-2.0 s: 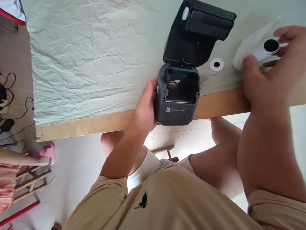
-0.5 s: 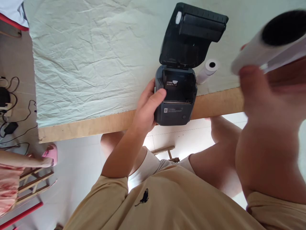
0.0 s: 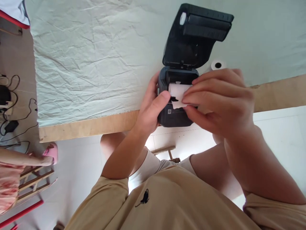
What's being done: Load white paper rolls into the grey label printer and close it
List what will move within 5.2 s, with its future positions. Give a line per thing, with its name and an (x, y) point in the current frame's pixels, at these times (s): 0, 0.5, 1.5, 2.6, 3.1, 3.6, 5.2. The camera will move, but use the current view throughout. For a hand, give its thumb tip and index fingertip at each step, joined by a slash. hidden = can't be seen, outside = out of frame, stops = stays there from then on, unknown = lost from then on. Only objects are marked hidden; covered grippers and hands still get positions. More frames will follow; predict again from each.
thin white paper roll with wide black core: (182, 93) hidden hidden (190, 93) (259, 57) stops
thick white paper roll with narrow core: (217, 66) (217, 66) (217, 66) (217, 66) (217, 66) (212, 70) (185, 96)
left hand: (167, 85)/(172, 79) (182, 104)/(166, 72) (152, 71)/(170, 82) (153, 69)/(176, 77) (151, 72)/(173, 73) (149, 70)/(174, 71) (189, 103)/(173, 72)
right hand: (186, 100)/(185, 105) (215, 88)/(211, 86) (185, 100)/(209, 100) (197, 93)/(190, 82) (231, 68)/(242, 56) (205, 81)/(205, 59) (182, 106)/(178, 83)

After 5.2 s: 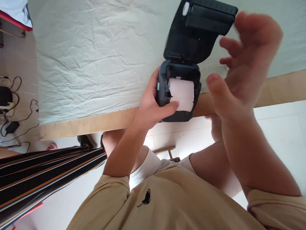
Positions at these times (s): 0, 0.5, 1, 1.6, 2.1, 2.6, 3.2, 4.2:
thin white paper roll with wide black core: (251, 48) (251, 48) (251, 48) (251, 48) (251, 48) (251, 48) (251, 48) (210, 70)
thick white paper roll with narrow core: (182, 90) hidden hidden hidden (182, 89) (211, 72) (207, 66) hidden
left hand: (185, 97)/(170, 68) (178, 79)/(171, 73) (170, 78)/(177, 65) (152, 68)/(165, 86) (158, 66)/(167, 90) (159, 68)/(172, 79) (152, 66)/(171, 78) (173, 75)/(172, 71)
right hand: (180, 101)/(174, 79) (196, 88)/(194, 60) (187, 94)/(193, 61) (186, 95)/(194, 65) (193, 81)/(185, 77) (209, 80)/(209, 55) (198, 81)/(201, 60) (197, 81)/(201, 63)

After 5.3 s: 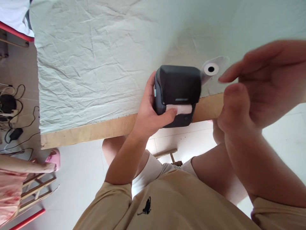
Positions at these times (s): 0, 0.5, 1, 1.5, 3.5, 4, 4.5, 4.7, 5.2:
grey label printer: (177, 96) (176, 95) (178, 97) (178, 97) (162, 109) stops
thin white paper roll with wide black core: hidden hidden hidden hidden (163, 102) (191, 89) (234, 68) stops
thick white paper roll with narrow core: (208, 71) (208, 71) (208, 71) (208, 71) (208, 71) (208, 71) (208, 71) (196, 78) (185, 91)
left hand: (176, 108)/(160, 72) (174, 84)/(169, 83) (180, 89)/(177, 87) (176, 86)/(175, 90) (155, 94)/(158, 102) (153, 90)/(161, 89) (154, 91)/(161, 93) (153, 91)/(159, 98) (155, 92)/(161, 94)
right hand: (222, 85)/(227, 65) (182, 94)/(207, 105) (183, 93)/(206, 105) (185, 95)/(206, 104) (168, 97)/(169, 85) unknown

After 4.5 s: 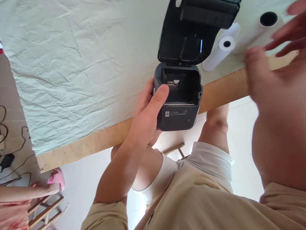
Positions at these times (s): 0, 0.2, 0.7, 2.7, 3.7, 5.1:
grey label printer: (178, 97) (177, 98) (178, 98) (177, 99) (178, 96) (176, 90)
thick white paper roll with narrow core: (219, 53) (218, 52) (216, 64) hidden (182, 107) (179, 96)
left hand: (164, 80)/(173, 80) (164, 80)/(172, 86) (166, 81)/(173, 82) (166, 80)/(171, 84) (181, 106)/(160, 71) (144, 72)/(164, 86)
right hand: (236, 56)/(270, 9) (201, 66)/(208, 40) (193, 76)/(213, 33) unknown

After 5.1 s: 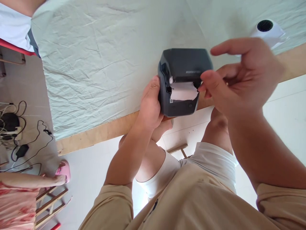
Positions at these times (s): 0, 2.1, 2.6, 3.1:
thin white paper roll with wide black core: (264, 33) hidden (180, 80) (182, 86)
thick white paper roll with narrow core: (184, 88) (210, 52) stops
left hand: (154, 67)/(171, 80) (165, 73)/(176, 80) (173, 73)/(174, 77) (182, 97)/(167, 70)

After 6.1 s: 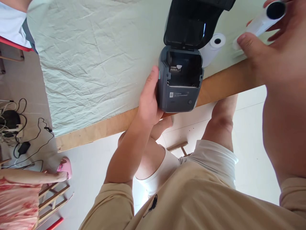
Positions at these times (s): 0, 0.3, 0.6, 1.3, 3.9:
thick white paper roll with narrow core: (212, 49) (212, 49) (212, 48) (216, 62) hidden
left hand: (156, 59)/(175, 75) (154, 58)/(176, 75) (151, 61)/(177, 74) (158, 62)/(178, 75) (182, 72)/(175, 69)

